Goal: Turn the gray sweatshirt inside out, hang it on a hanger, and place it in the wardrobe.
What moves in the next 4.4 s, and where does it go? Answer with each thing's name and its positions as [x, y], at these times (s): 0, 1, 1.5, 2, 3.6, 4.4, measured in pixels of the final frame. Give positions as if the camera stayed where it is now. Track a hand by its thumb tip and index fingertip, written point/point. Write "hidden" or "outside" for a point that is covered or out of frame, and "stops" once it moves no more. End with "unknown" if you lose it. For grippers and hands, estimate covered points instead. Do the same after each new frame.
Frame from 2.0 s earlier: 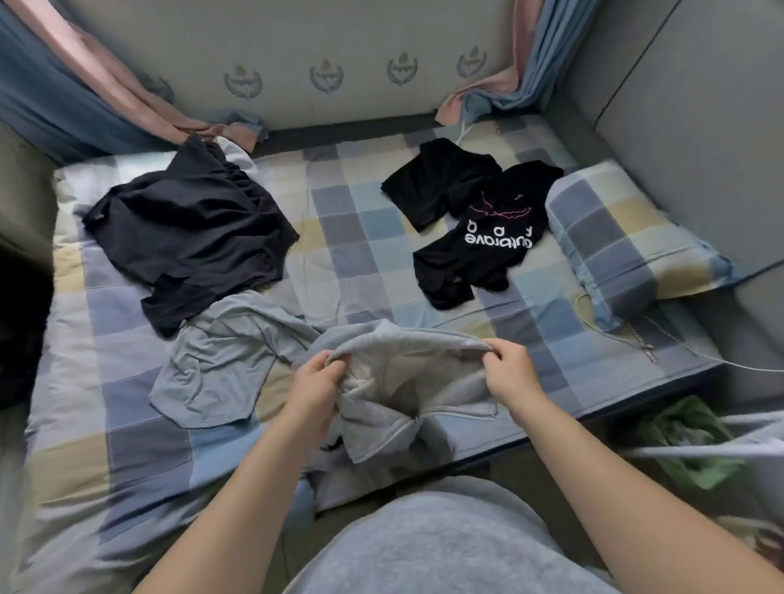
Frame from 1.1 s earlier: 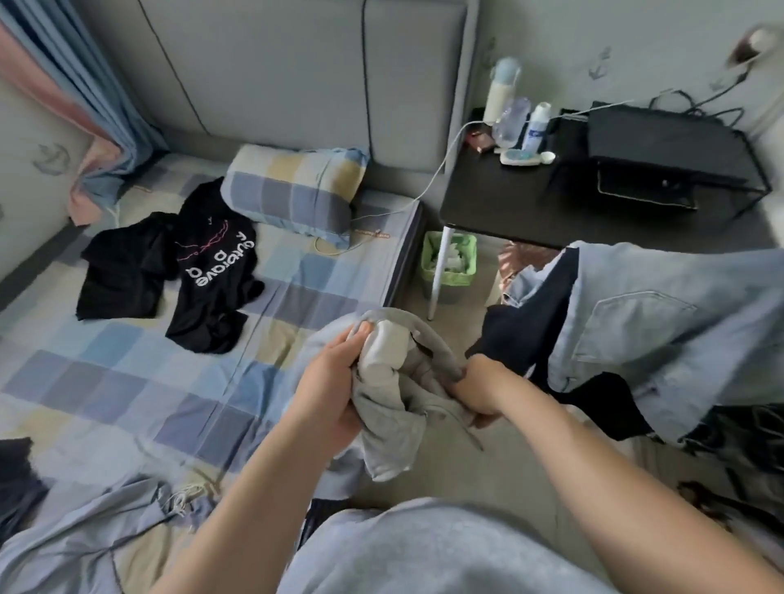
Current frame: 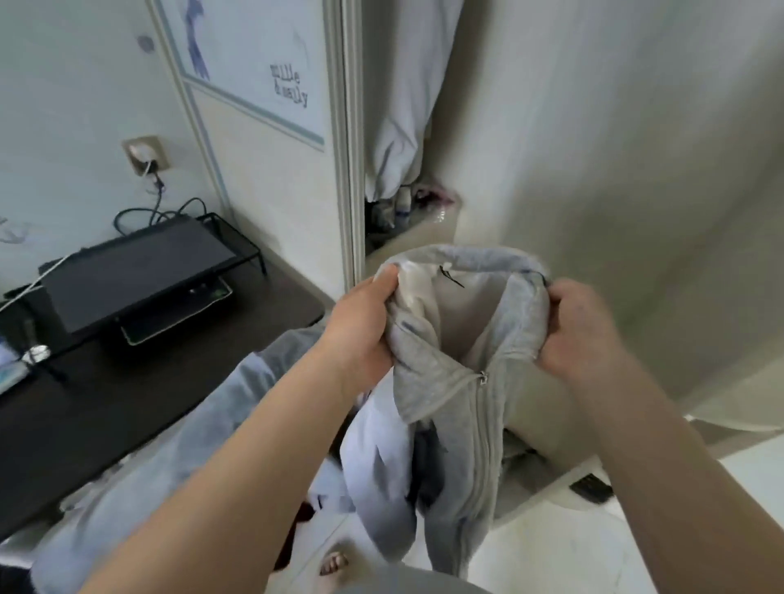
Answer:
gray zip-collar sweatshirt: [441, 404] outside outside outside hidden hidden
left hand: [393, 269]/[413, 283] outside unknown
right hand: [536, 294]/[517, 288] outside unknown

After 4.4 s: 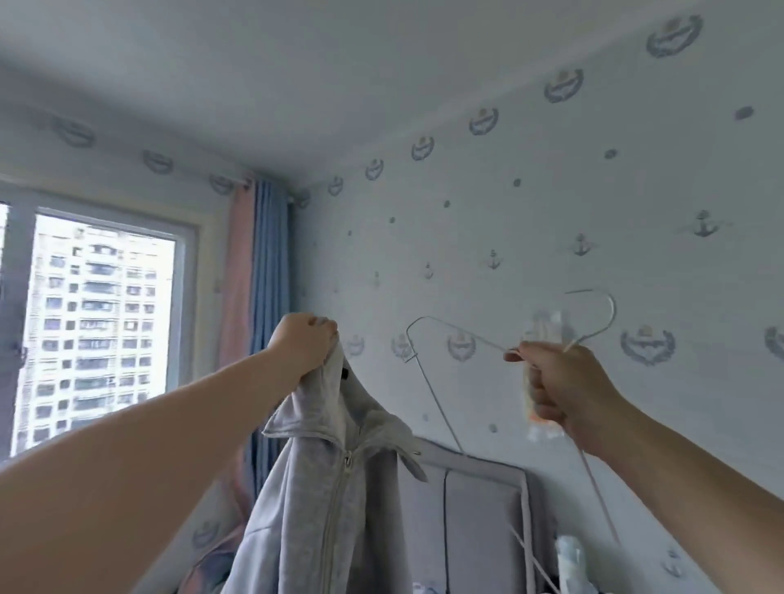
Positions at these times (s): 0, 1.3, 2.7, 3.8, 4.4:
gray zip-collar sweatshirt: [331, 496] outside outside outside outside
white wire hanger: [527, 386] outside outside outside outside
left hand: [327, 324]/[325, 340] [103, 570]/[92, 582] outside outside outside
right hand: [519, 346]/[507, 360] outside outside outside outside

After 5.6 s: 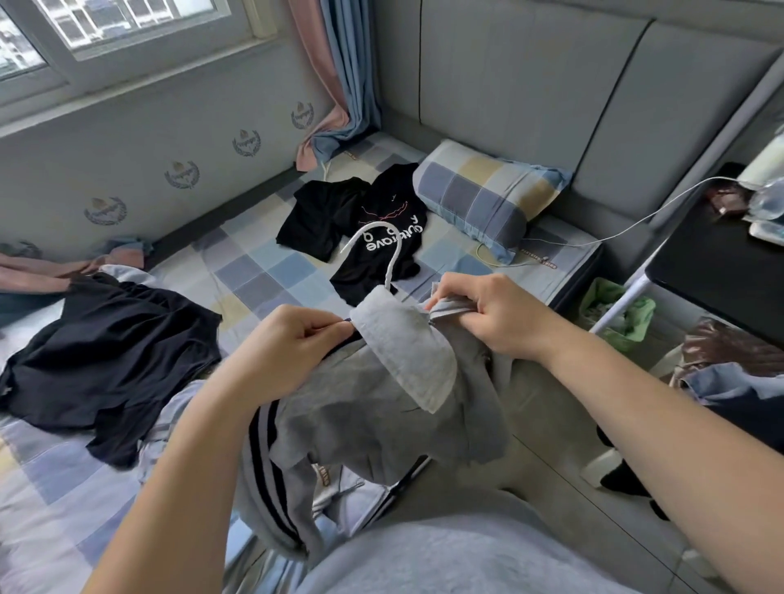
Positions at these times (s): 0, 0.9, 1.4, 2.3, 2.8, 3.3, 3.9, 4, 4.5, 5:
gray zip-collar sweatshirt: [380, 410] [398, 404] [421, 394] [418, 388] [416, 385] [393, 398] [432, 412] [431, 410] [390, 381] [416, 375]
white wire hanger: [388, 284] [413, 294] [410, 291] [443, 297] [479, 291] [496, 306] [455, 319] [434, 312] [351, 281] [334, 285]
left hand: [351, 323]/[338, 352] [359, 324]/[376, 323] [381, 323]/[377, 336] [385, 290]/[394, 271] [300, 333]/[288, 291] [275, 315]/[288, 305] [379, 340]/[387, 347] [363, 334]/[376, 340] [291, 316]/[307, 314] [301, 319]/[311, 315]
right hand: [461, 314]/[436, 312] [413, 326]/[428, 307] [379, 317]/[393, 311] [422, 303]/[413, 320] [447, 301]/[442, 324] [453, 316]/[451, 341] [420, 333]/[429, 349] [425, 324]/[419, 317] [519, 343]/[515, 349] [544, 248]/[527, 273]

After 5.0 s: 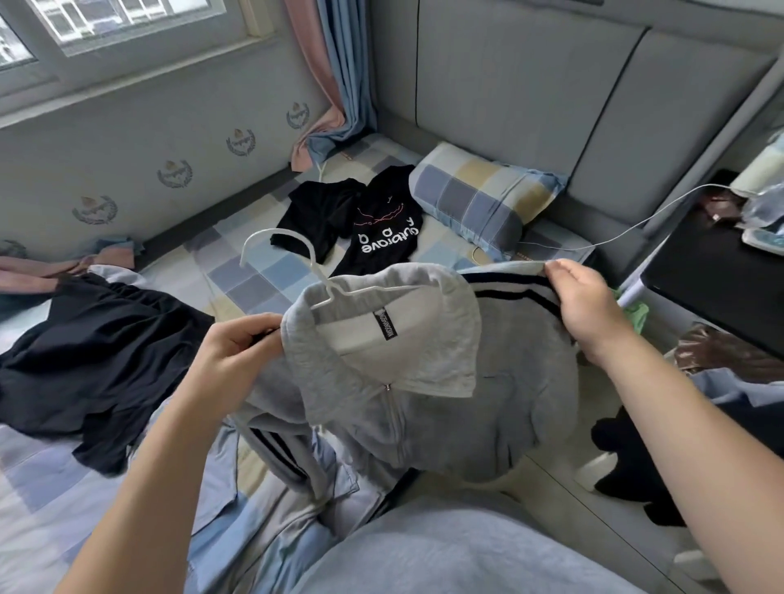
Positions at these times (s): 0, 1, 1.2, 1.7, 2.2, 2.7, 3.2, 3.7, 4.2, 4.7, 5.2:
gray zip-collar sweatshirt: [416, 386] [582, 479] [720, 582] outside hidden hidden hidden hidden hidden hidden hidden
white wire hanger: [333, 294] [663, 381] outside hidden hidden hidden hidden hidden hidden hidden hidden
left hand: [299, 329]/[309, 324] [529, 363]/[568, 372] [658, 426]/[717, 449] outside unknown
right hand: [546, 257]/[528, 281] [702, 482]/[742, 527] outside unknown

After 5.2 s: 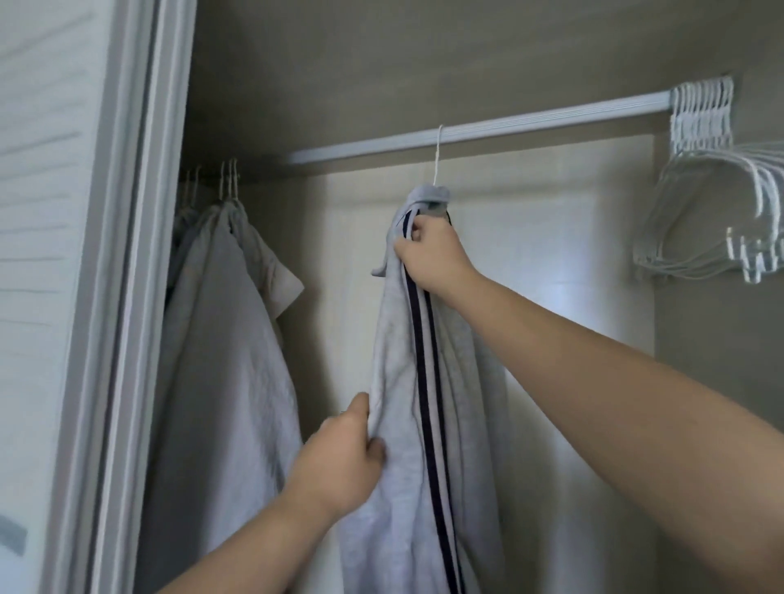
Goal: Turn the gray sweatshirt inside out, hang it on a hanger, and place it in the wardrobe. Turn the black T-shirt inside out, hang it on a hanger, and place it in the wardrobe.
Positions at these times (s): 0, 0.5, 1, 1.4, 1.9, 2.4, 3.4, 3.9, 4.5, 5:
gray zip-collar sweatshirt: [423, 404] [318, 396] [256, 376] [258, 401] [85, 538] hidden hidden hidden hidden hidden
white wire hanger: [435, 178] [320, 194] [259, 203] [258, 201] [77, 130] hidden hidden hidden hidden hidden
left hand: [379, 431]/[379, 407] [248, 412]/[254, 410] [210, 401]/[227, 390] [213, 408]/[234, 386] unknown
right hand: [402, 241]/[404, 248] [304, 246]/[302, 252] [261, 254]/[256, 256] [241, 259]/[244, 246] outside unknown

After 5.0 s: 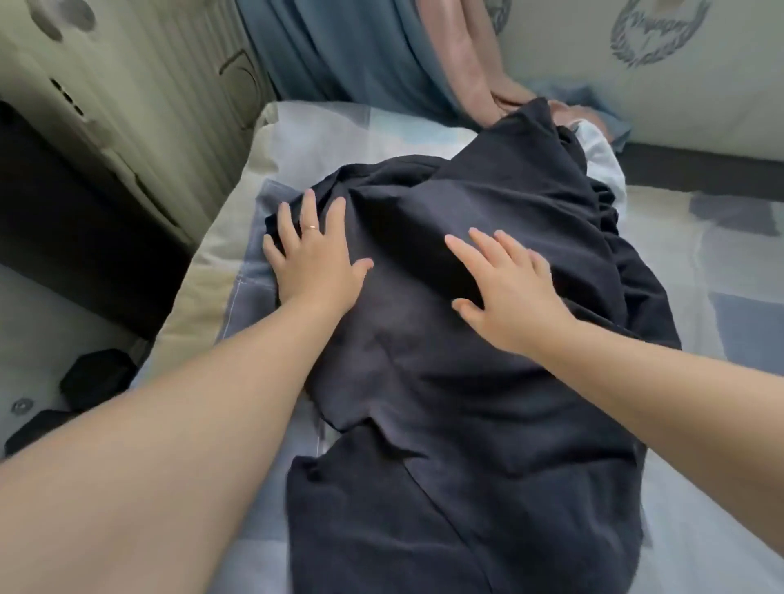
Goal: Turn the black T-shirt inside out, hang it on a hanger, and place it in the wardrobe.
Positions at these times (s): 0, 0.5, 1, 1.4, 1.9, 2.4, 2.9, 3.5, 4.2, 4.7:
black T-shirt with white graphic: [478, 355] [464, 311] [469, 357] [482, 398] [508, 491] [513, 484] outside hidden hidden hidden
light gray elastic-waist shorts: [603, 165] [603, 165] [603, 165] [558, 169] [582, 338] [606, 365] outside hidden hidden hidden
left hand: [371, 260]/[336, 196] [353, 285]/[319, 268] [347, 292]/[316, 265] [354, 421]/[352, 398] outside/[473, 572] [487, 593]/[471, 561] outside unknown
right hand: [457, 299]/[456, 233] [397, 231]/[395, 205] [427, 293]/[428, 299] [506, 413]/[523, 433] [592, 568]/[586, 566] [594, 571]/[593, 579] outside unknown

